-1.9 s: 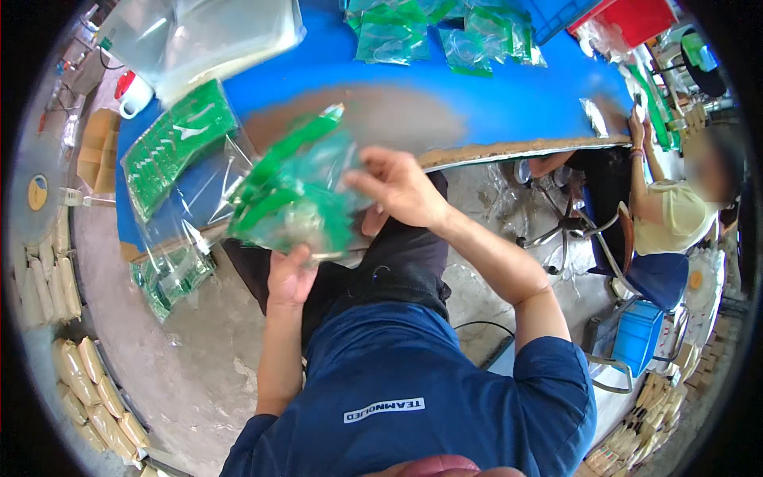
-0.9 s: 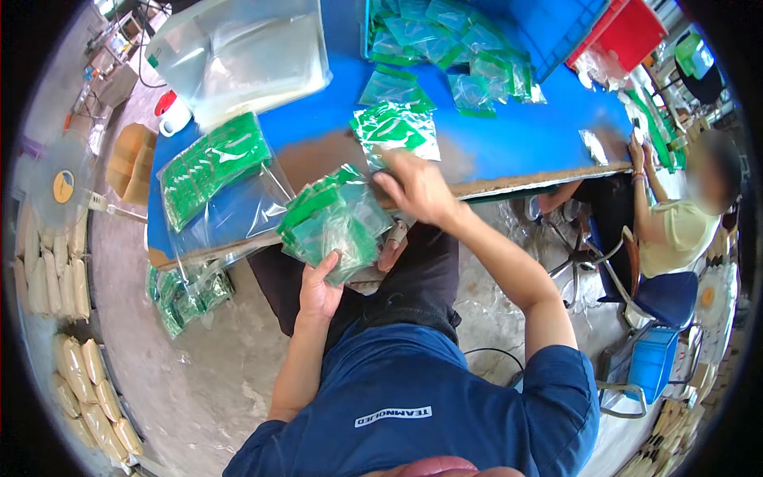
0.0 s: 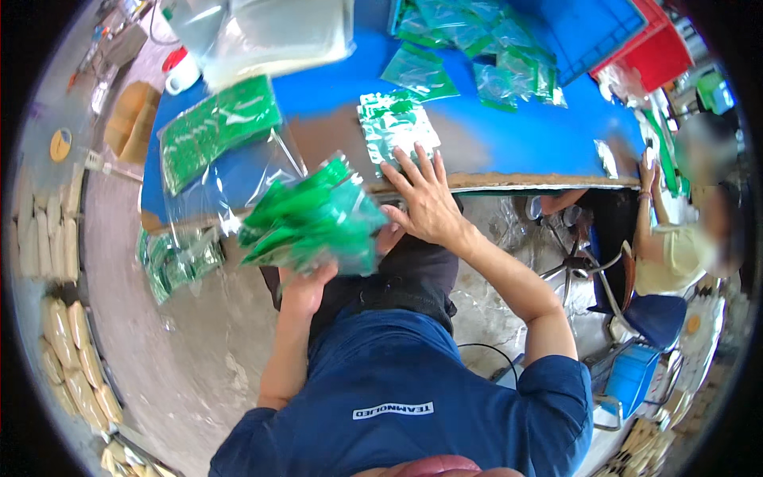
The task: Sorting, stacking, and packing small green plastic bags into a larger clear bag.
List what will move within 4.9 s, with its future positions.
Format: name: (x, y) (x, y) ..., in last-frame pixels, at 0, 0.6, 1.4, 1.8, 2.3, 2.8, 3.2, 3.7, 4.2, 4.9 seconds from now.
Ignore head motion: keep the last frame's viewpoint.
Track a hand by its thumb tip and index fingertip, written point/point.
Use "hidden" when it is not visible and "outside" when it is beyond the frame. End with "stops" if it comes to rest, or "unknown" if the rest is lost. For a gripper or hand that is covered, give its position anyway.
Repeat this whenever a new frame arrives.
stack of small green plastic bags: (312, 222) (323, 208) (324, 199) (317, 206) (320, 213) (330, 199) (327, 214) (347, 200) stops
small green plastic bag: (398, 129) (367, 136) hidden hidden hidden hidden hidden hidden hidden hidden
small green plastic bag: (418, 73) (418, 73) (428, 75) (386, 158) hidden hidden hidden hidden hidden hidden
small green plastic bag: (496, 87) (496, 87) (496, 87) (496, 87) (482, 96) (442, 146) (385, 156) hidden hidden hidden
small green plastic bag: hidden hidden hidden hidden hidden (442, 95) (442, 108) (442, 108) (375, 177) hidden
left hand: (331, 269)/(311, 231) (330, 238)/(331, 216) (321, 235)/(326, 212) (311, 243)/(331, 204) (296, 255)/(310, 228) (304, 232)/(319, 216) (322, 248)/(327, 216) (334, 243)/(347, 217) (333, 237)/(337, 212) (330, 237)/(342, 212)
right hand: (384, 207)/(387, 164) (386, 178)/(384, 158) (400, 108)/(421, 78) (389, 178)/(385, 176) (485, 66)/(518, 61) (428, 104)/(436, 72) (386, 205)/(393, 188) (398, 186)/(394, 164) (398, 152)/(382, 145) (397, 223)/(387, 179)

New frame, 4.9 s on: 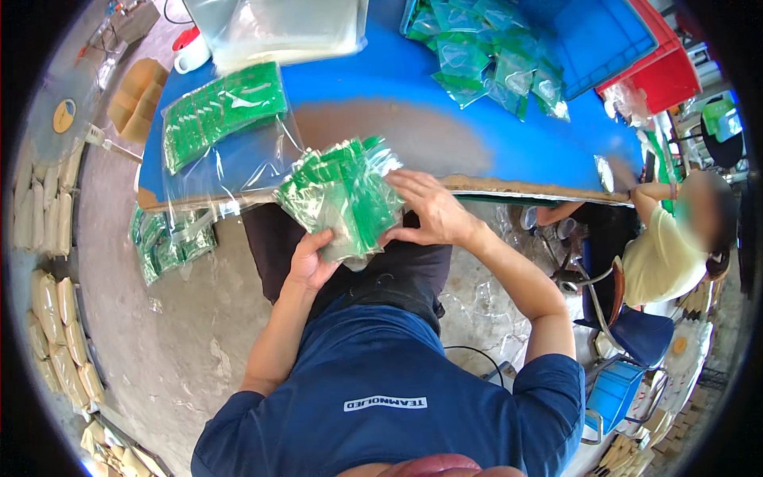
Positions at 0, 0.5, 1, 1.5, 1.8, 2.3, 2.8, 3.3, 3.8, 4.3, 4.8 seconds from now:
stack of small green plastic bags: (341, 198) (333, 211) (340, 190) (346, 202) (354, 210) (338, 195) (339, 201) (330, 186) (375, 124) (380, 104) (359, 120)
small green plastic bag: (460, 83) (400, 122) hidden hidden hidden hidden hidden hidden hidden hidden hidden
small green plastic bag: (463, 57) (463, 57) (446, 74) (417, 92) (448, 76) (429, 135) hidden hidden hidden hidden hidden
small green plastic bag: hidden hidden hidden hidden (506, 94) (506, 94) (472, 101) hidden hidden hidden hidden
left hand: (325, 234)/(338, 209) (306, 249)/(332, 224) (335, 231)/(343, 207) (336, 239)/(344, 215) (331, 248)/(350, 219) (316, 234)/(343, 197) (317, 240)/(333, 213) (337, 224)/(336, 191) (379, 163)/(343, 92) (386, 150)/(347, 81) (367, 160)/(359, 130)
right hand: (393, 225)/(386, 180) (397, 187)/(397, 157) (438, 79)/(439, 62) (426, 78)/(439, 78) (440, 99)/(453, 81) (442, 143)/(436, 135) (443, 111)/(462, 105) (396, 173)/(415, 121) (375, 167)/(394, 113) (374, 158)/(399, 98) (364, 168)/(386, 117)

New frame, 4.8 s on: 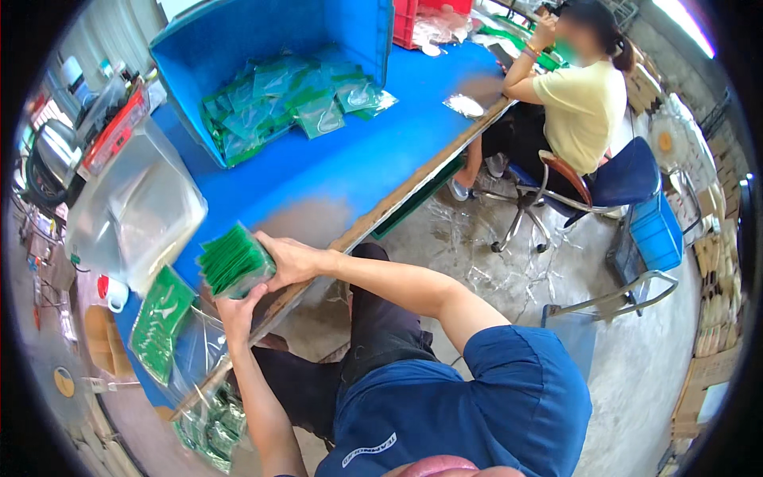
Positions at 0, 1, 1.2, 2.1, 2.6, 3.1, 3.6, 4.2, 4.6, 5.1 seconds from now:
stack of small green plastic bags: (236, 262) (239, 270) (236, 285) (308, 317) (245, 294) (251, 293) (260, 290) (247, 258) (247, 258) (293, 295)
left hand: (264, 284)/(244, 267) (266, 294)/(241, 273) (242, 311)/(232, 286) (274, 323)/(284, 305) (244, 326)/(251, 295) (233, 303)/(242, 276) (234, 314)/(253, 280) (271, 276)/(219, 244) (266, 282)/(229, 254) (273, 312)/(258, 297)
right hand: (265, 292)/(251, 243) (273, 306)/(264, 258) (262, 301)/(267, 271) (320, 326)/(305, 266) (262, 318)/(273, 239) (290, 335)/(276, 212) (289, 339)/(280, 226) (271, 282)/(251, 221) (272, 283)/(254, 240) (265, 244)/(272, 282)

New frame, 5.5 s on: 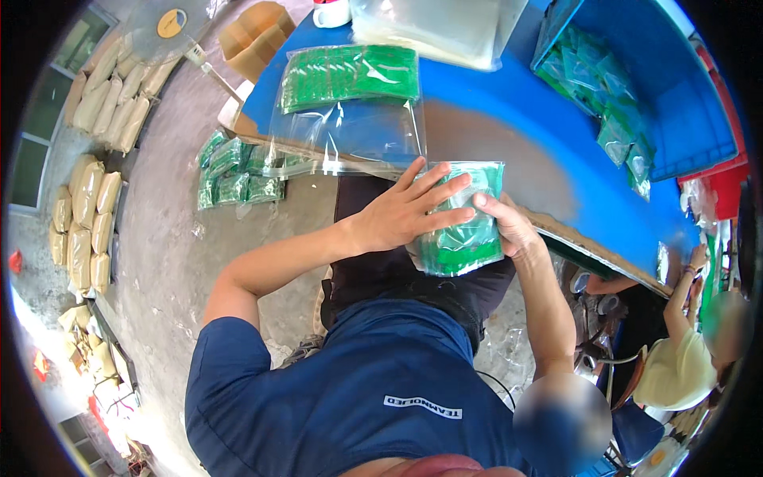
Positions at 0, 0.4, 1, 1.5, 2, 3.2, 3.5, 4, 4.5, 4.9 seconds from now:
stack of small green plastic bags: (459, 217) (429, 219) (433, 198) (432, 196) (432, 188) (442, 188) (407, 173) (406, 147) (425, 134) (439, 125)
large clear bag holding green bags: (349, 100) (349, 100) (351, 95) (352, 96) (356, 93) (376, 96) (379, 105) (407, 133) (419, 133) (423, 129)
left hand: (426, 214)/(467, 210) (369, 190)/(409, 169) (322, 143)/(342, 122) (316, 137)/(339, 113) (354, 115)/(360, 104) (416, 112)/(413, 103) (426, 109)/(423, 100) (476, 112)/(477, 106) (499, 134)/(499, 114) (403, 92)/(408, 80)
right hand: (471, 196)/(455, 183) (445, 200)/(427, 189) (452, 182)/(434, 177) (449, 184)/(434, 176) (443, 170)/(438, 156) (454, 162)/(445, 156) (421, 139)/(409, 139) (407, 86)/(394, 92) (485, 136)/(457, 121) (473, 104)/(439, 94)

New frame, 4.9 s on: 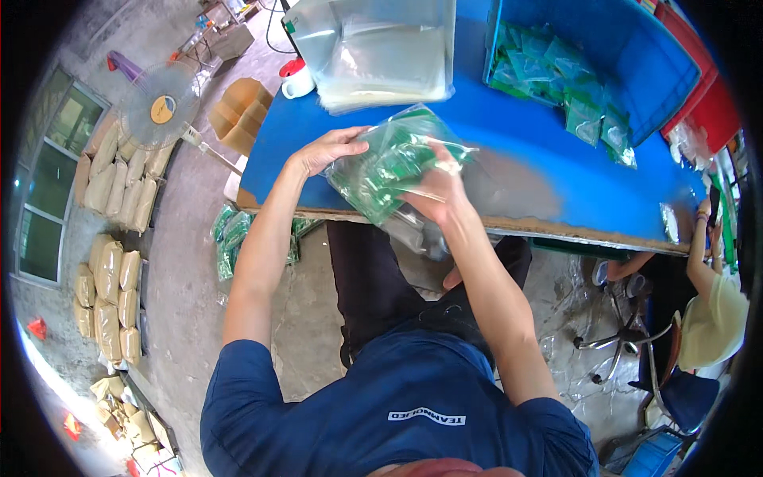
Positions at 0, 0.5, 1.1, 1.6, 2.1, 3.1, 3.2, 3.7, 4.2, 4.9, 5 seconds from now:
large clear bag holding green bags: (399, 171) (405, 179) (409, 189) (419, 186) (440, 190) (416, 189) (420, 189) (435, 207) (422, 206) (415, 201) (411, 194)
left hand: (367, 144)/(373, 130) (375, 170)/(369, 145) (397, 144)/(400, 120) (403, 143)/(398, 123) (430, 143)/(436, 121) (405, 149)/(417, 124) (410, 147)/(423, 122) (431, 163)/(440, 124) (399, 157)/(400, 121) (433, 203)/(429, 154) (428, 200)/(422, 152)
right hand: (427, 137)/(397, 137) (406, 145)/(381, 157) (444, 155)/(448, 144) (469, 139)/(463, 151) (476, 157)/(482, 161) (445, 152)/(452, 167) (454, 152)/(460, 167) (452, 218)/(445, 215) (380, 237)/(373, 234) (446, 334)/(422, 327) (507, 223)/(481, 209)

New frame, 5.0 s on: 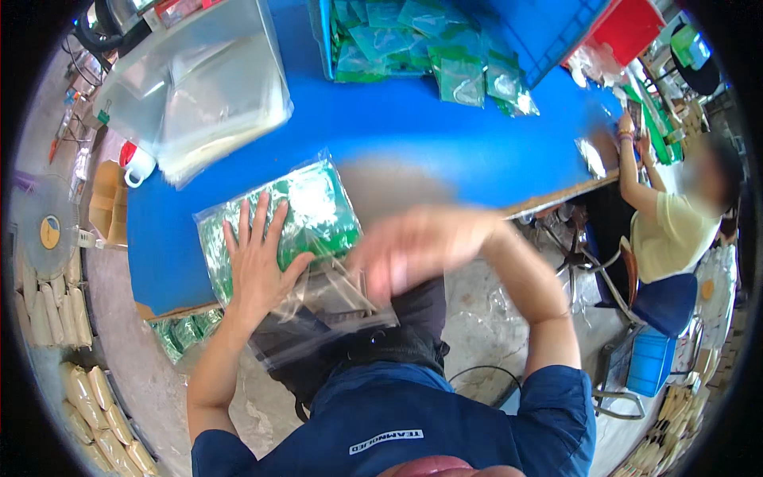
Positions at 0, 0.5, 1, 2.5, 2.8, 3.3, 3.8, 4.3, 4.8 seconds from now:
large clear bag holding green bags: (290, 250) (269, 239) (253, 229) (206, 236) stops
loose pile of small green plastic bags: (423, 48) (410, 53) (426, 69) (377, 140) stops
thin bunch of small green plastic bags: hidden hidden hidden hidden hidden (329, 274) (304, 275) (315, 270) (312, 279)
left hand: (307, 255)/(282, 205) (282, 250)/(246, 207) (260, 235)/(225, 198) (408, 312)/(409, 295) (395, 277)/(398, 264) (330, 281)/(332, 267) (319, 290)/(309, 271) (328, 291)/(320, 267) (325, 294)/(319, 271)
right hand: (392, 284)/(360, 265) outside (388, 52)/(415, 29) (533, 216)/(532, 187) (398, 179)/(405, 150) (351, 251)/(337, 229) (334, 206)/(328, 174) (371, 178)/(377, 145) (360, 244)/(356, 221)

